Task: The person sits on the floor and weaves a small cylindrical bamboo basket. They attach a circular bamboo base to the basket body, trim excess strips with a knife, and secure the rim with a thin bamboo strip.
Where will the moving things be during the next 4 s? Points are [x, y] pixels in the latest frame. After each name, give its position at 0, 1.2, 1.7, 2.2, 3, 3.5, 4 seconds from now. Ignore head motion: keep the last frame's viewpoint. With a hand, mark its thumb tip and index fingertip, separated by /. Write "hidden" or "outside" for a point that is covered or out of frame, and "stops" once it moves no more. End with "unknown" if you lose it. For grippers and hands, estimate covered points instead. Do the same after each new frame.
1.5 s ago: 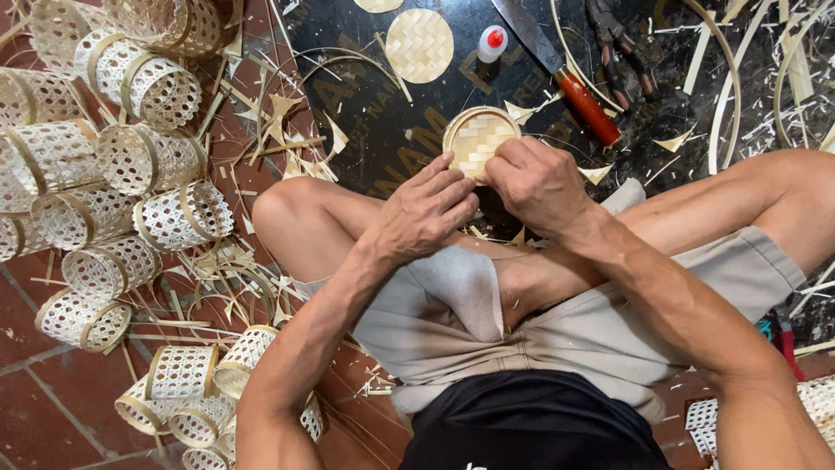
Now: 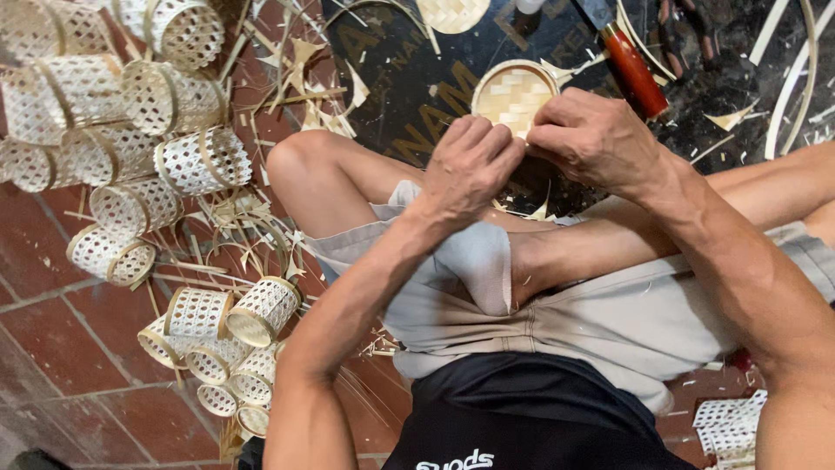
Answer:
left hand: [512, 168]/[516, 144] [502, 169]/[511, 146] [509, 169]/[521, 141] [511, 163]/[521, 134] [504, 151]/[512, 134] [499, 157]/[518, 129] [502, 153]/[518, 125]

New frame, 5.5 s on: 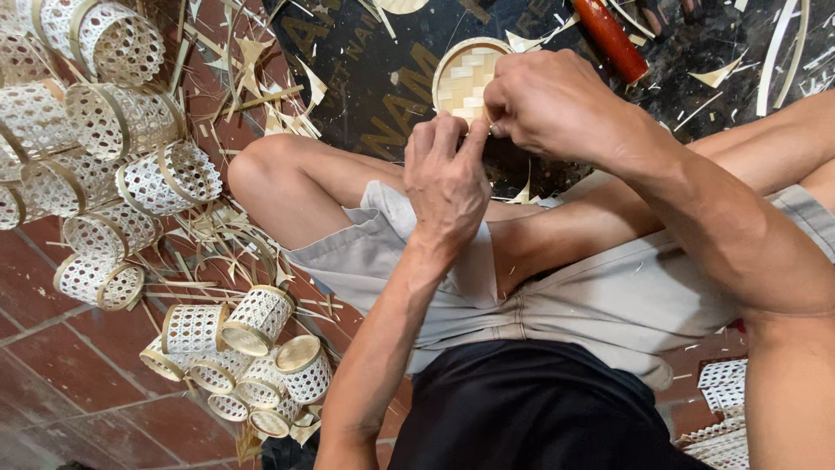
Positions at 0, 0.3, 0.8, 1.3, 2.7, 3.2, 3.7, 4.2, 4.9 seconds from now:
small cylindrical woven bamboo basket: [472, 81] [473, 82] [480, 83] [482, 84] [442, 230] [435, 86] [457, 92] [448, 71] [456, 74]
left hand: [473, 148]/[482, 117] [468, 149]/[477, 126] [472, 162]/[475, 125] [468, 166]/[475, 122] [442, 258]/[390, 196] [459, 135]/[386, 51] [472, 144]/[423, 55] [466, 139]/[466, 118] [472, 130]/[468, 114]
right hand: [497, 123]/[503, 116] [500, 119]/[503, 117] [499, 129]/[507, 122] [495, 127]/[519, 130] [498, 207]/[479, 203] [557, 31]/outside [512, 93]/[515, 81] [512, 95]/[482, 88] [514, 113]/[494, 100]

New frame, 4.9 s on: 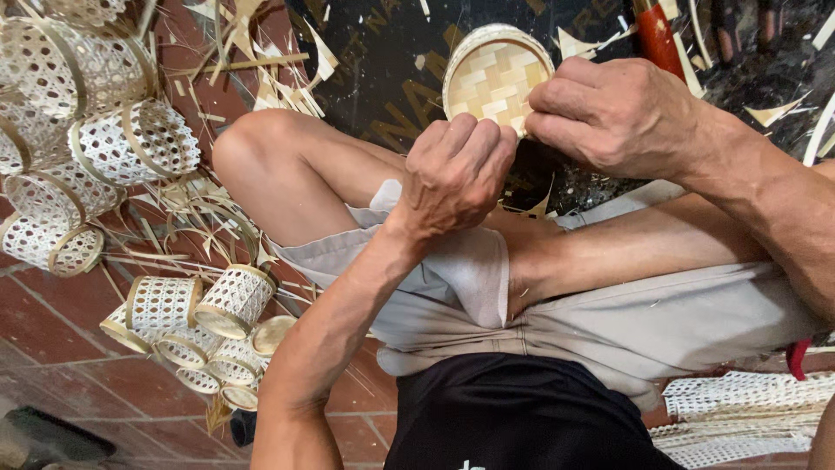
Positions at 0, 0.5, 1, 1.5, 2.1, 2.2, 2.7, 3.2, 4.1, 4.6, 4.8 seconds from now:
small cylindrical woven bamboo basket: [497, 81] [497, 83] [500, 76] [500, 71] [490, 44] [489, 36] [492, 36] [496, 58] [502, 68] stops
left hand: [507, 150]/[505, 131] [500, 144]/[504, 125] [509, 129]/[509, 110] [503, 126]/[511, 96] [495, 101]/[501, 82] [494, 97]/[499, 82] [496, 91]/[503, 82] [498, 119]/[484, 98] [482, 118]/[452, 36] [481, 118]/[442, 29] [480, 116]/[445, 33]
right hand: [554, 135]/[536, 118] [546, 126]/[538, 115] [535, 119]/[541, 113] [533, 113]/[543, 113] [520, 79]/[531, 82] [521, 72]/[530, 73] [520, 82]/[525, 70] [528, 108]/[524, 105] [522, 107]/[519, 101] [523, 125]/[520, 111] [530, 124]/[520, 117]

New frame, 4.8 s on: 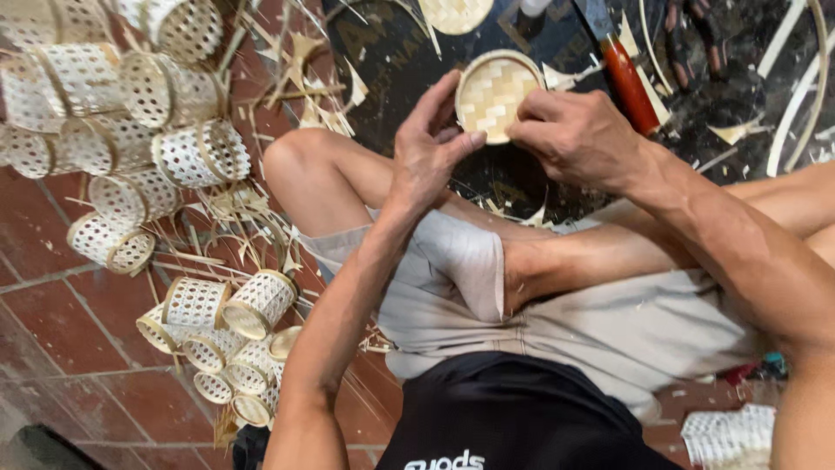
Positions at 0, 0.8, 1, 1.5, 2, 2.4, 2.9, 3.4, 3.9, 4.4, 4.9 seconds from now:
small cylindrical woven bamboo basket: [500, 97] [505, 93] [511, 90] [508, 91] [507, 93] [505, 98] [508, 102] [527, 128] [525, 125] [520, 103] [519, 93]
left hand: [483, 137]/[456, 75] [498, 137]/[476, 121] [500, 135]/[477, 119] [500, 131]/[485, 114] [499, 137]/[486, 129] [512, 146]/[486, 142] [504, 160]/[494, 144] [507, 199]/[509, 189] [518, 176]/[511, 169] [499, 143]/[492, 143] [505, 140]/[497, 134]
right hand: [523, 140]/[514, 133] [527, 134]/[528, 128] [549, 108]/[568, 108] [531, 142]/[537, 120] [530, 135]/[534, 124] [530, 137]/[532, 127] [533, 148]/[535, 139] [564, 201]/[548, 187] [540, 172]/[543, 164] [538, 151]/[538, 139] [536, 134]/[543, 128]

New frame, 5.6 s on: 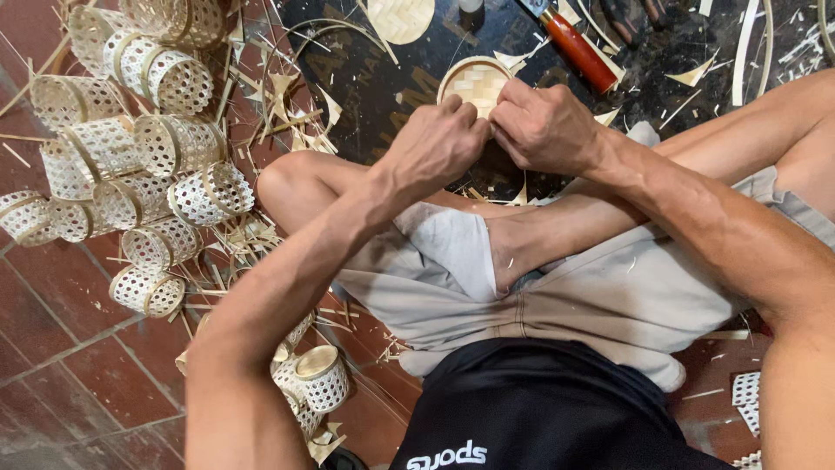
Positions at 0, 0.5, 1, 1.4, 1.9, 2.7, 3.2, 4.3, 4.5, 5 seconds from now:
small cylindrical woven bamboo basket: [476, 89] [467, 91] [475, 93] [478, 90] [471, 91] [463, 96] [455, 103] [425, 82] [423, 84] [415, 87]
knife with red wooden handle: [548, 16] [548, 16] [548, 16] [548, 16] [548, 16] [548, 16] [523, 34] [512, 94] [512, 102] [484, 111]
left hand: [473, 138]/[467, 130] [470, 132]/[462, 132] [479, 131]/[473, 121] [484, 129]/[481, 117] [472, 127]/[475, 117] [469, 143]/[470, 131] [457, 158]/[467, 143] [437, 140]/[450, 121] stops
right hand: [496, 126]/[508, 123] [483, 118]/[497, 120] [491, 118]/[506, 122] [493, 121]/[510, 123] [485, 123]/[495, 119] [487, 138]/[489, 126] [540, 69]/[558, 57] [528, 138]/[554, 122] [522, 138]/[550, 121] [530, 147]/[553, 134]

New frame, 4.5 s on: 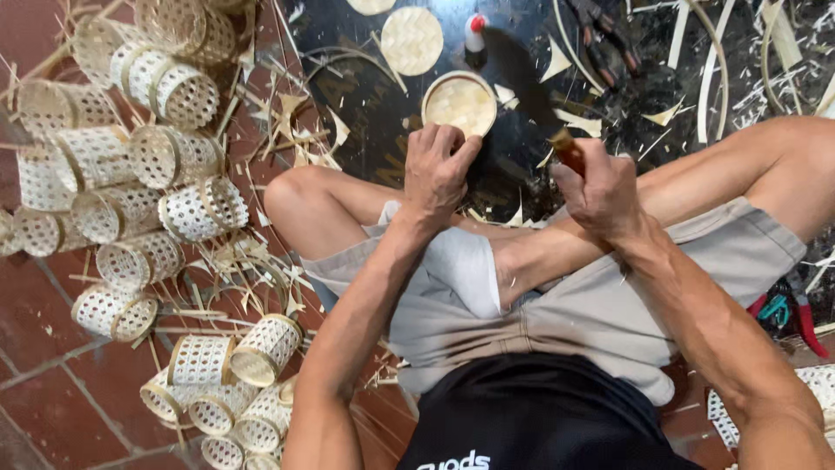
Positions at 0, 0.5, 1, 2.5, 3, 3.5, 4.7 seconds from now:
small cylindrical woven bamboo basket: [459, 107] [451, 109] [465, 111] [457, 196] [467, 201] [469, 206] [484, 181]
knife with red wooden handle: [552, 124] [522, 129] [601, 82] [538, 115] stops
left hand: [466, 158]/[479, 141] [462, 157]/[475, 143] [460, 156]/[447, 136] [442, 168]/[441, 154] [453, 178]/[454, 168] [457, 182]/[456, 178] [457, 176]/[454, 163]
right hand: [543, 159]/[566, 146] [545, 168]/[565, 158] [588, 125]/[589, 132] [483, 144]/[477, 136] [475, 174]/[479, 169] [477, 177]/[490, 180] [510, 178]/[517, 173]

